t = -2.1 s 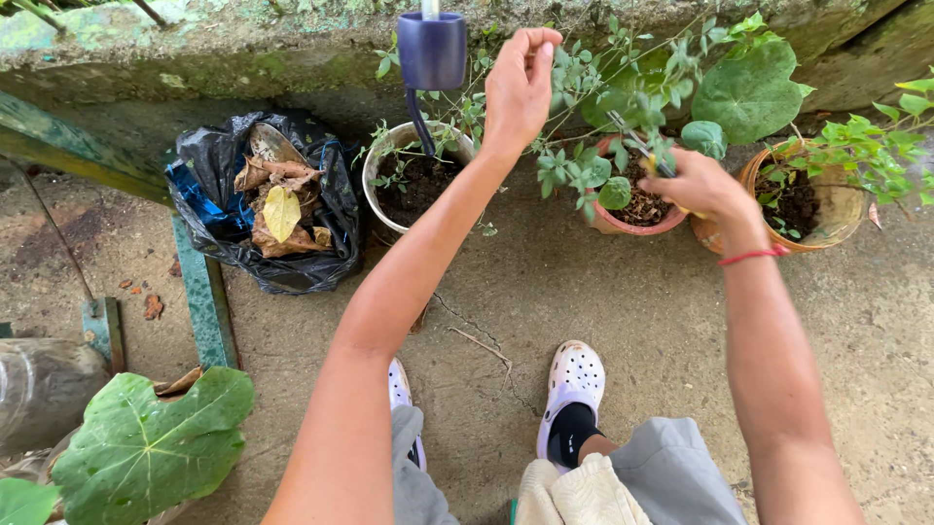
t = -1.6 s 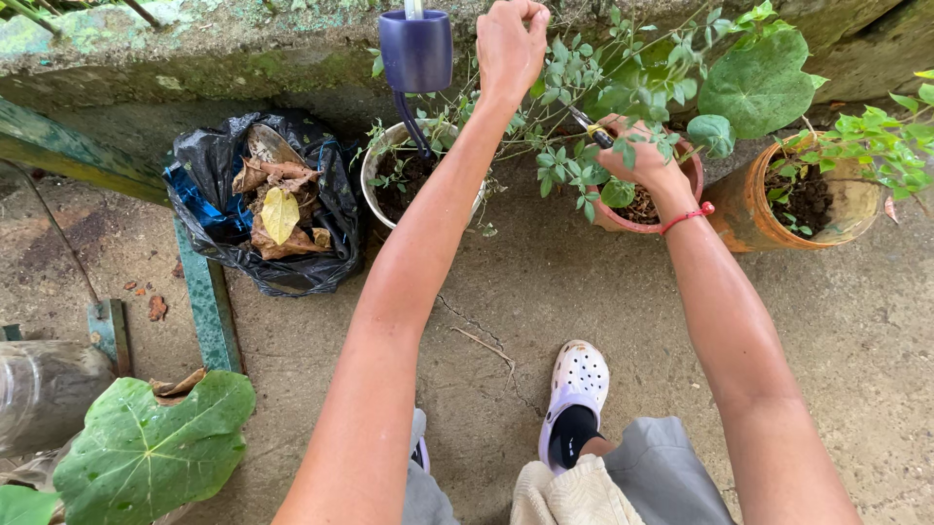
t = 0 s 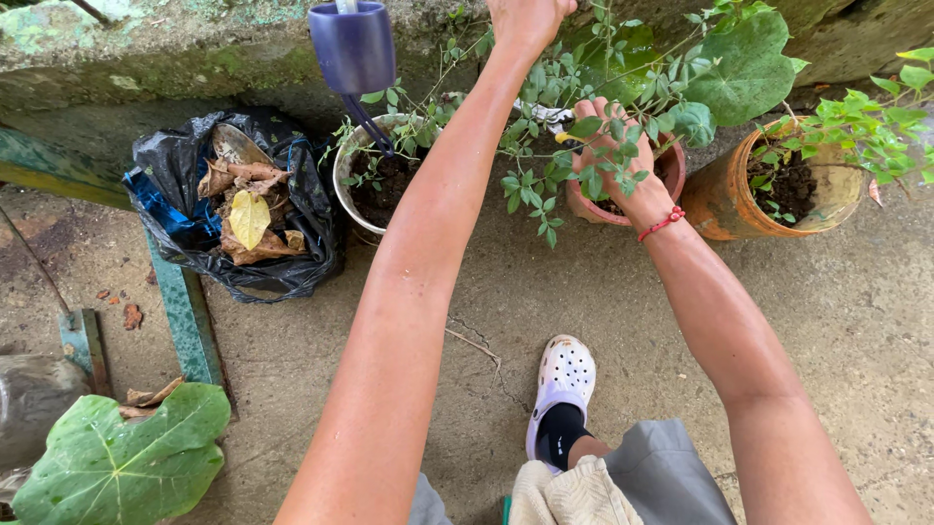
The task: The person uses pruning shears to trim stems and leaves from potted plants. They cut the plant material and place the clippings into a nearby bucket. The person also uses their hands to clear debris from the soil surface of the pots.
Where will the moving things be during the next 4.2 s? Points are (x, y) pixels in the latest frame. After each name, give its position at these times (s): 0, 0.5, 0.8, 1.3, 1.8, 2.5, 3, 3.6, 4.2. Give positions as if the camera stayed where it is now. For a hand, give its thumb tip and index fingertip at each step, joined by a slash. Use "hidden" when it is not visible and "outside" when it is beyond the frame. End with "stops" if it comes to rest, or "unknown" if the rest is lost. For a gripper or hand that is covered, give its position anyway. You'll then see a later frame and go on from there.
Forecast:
yellow-handled pruning shears: (562, 127) (590, 107) (608, 141) (576, 220) (441, 273) (397, 209) stops
leafy stem cutting: hidden hidden hidden (647, 235) (257, 151) (322, 179) (332, 172) (335, 169) (346, 170)
right hand: (575, 152)/(584, 115) (592, 135)/(622, 106) (600, 171)/(626, 148) (585, 248)/(612, 228) (448, 295)/(467, 273) (403, 226)/(408, 208) (402, 216)/(403, 213) (418, 224)/(419, 211) (417, 222)/(416, 210)

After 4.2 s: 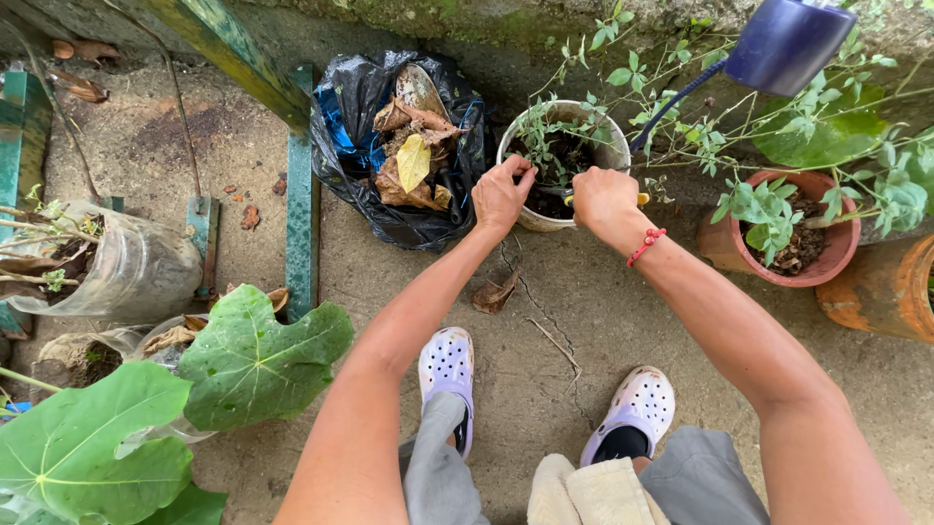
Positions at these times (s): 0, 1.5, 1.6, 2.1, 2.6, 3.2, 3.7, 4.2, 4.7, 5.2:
yellow-handled pruning shears: (575, 195) (579, 192) (577, 193) (570, 188) (571, 190) (581, 193) (582, 196) (585, 194) (582, 180) (607, 171)
leafy stem cutting: (540, 141) (540, 143) (538, 142) (534, 144) (533, 145) (536, 146) (535, 149) (537, 148) (534, 149) (550, 173)
left hand: (533, 169)/(525, 169) (535, 173)/(528, 173) (534, 173)/(527, 173) (535, 175)/(529, 174) (534, 175)/(528, 175) (535, 179)/(530, 177) (532, 180)/(530, 179) (534, 180)/(531, 179) (528, 174)/(524, 167) (511, 183)/(491, 167)
right hand: (589, 213)/(590, 201) (585, 212)/(595, 190) (587, 210)/(593, 193) (582, 193)/(588, 186) (574, 197)/(582, 190) (573, 198)/(581, 190) (569, 198)/(578, 192) (570, 196)/(578, 191) (592, 189)/(606, 174) (622, 194)/(640, 161)

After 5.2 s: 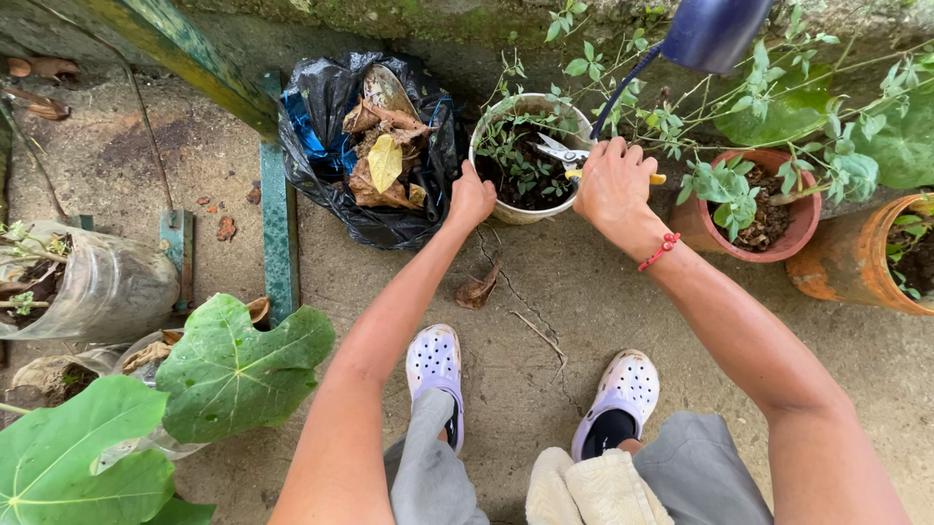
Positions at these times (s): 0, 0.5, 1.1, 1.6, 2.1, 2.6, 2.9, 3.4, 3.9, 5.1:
yellow-handled pruning shears: (578, 163) (574, 168) (582, 209) (650, 214) (650, 232) (641, 212) (645, 210) (642, 245) (649, 250) (647, 220)
left hand: (487, 180)/(468, 166) (490, 164)/(484, 151) (492, 176)/(478, 168) (549, 141)/(536, 128) (601, 153)/(594, 141) (602, 152)/(596, 141) (599, 146)/(589, 138) (616, 188)/(599, 180) (654, 156)/(640, 156) (644, 162)/(634, 161)
right hand: (594, 185)/(609, 153) (589, 191)/(605, 154) (577, 232)/(603, 206) (627, 220)/(633, 216) (624, 242)/(632, 235) (620, 222)/(638, 218) (621, 219)/(631, 226) (629, 251)/(612, 246) (629, 256)/(620, 249) (629, 222)/(622, 230)

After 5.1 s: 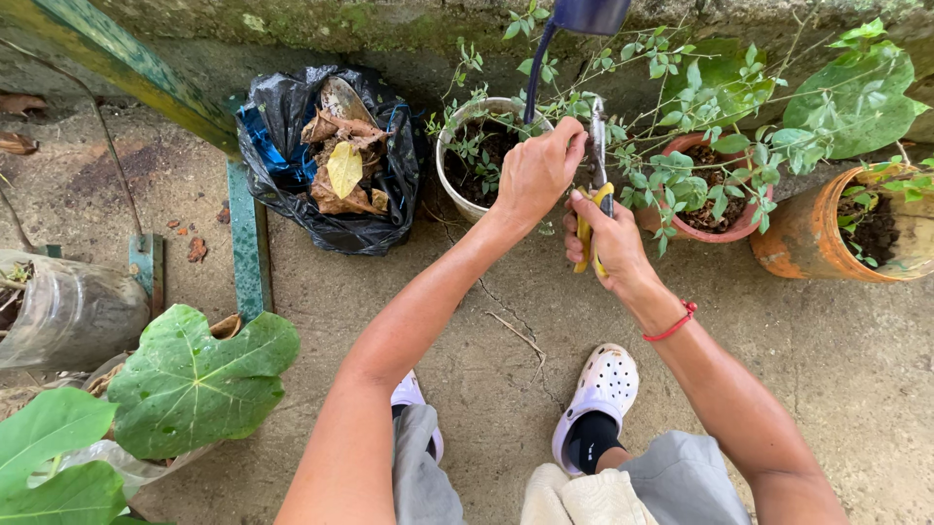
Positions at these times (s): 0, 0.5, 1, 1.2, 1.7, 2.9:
yellow-handled pruning shears: (594, 195) (532, 222) (512, 211) (504, 216) (519, 218) (515, 213)
left hand: (583, 139)/(574, 139) (458, 145)/(454, 148) (478, 164)/(472, 173) (491, 163)/(487, 168) (482, 152)/(478, 156) (486, 129)/(467, 120)
right hand: (577, 198)/(573, 208) (517, 240)/(520, 230) (493, 227)/(513, 220) (487, 236)/(517, 224) (504, 226)/(510, 231) (502, 219)/(507, 226)

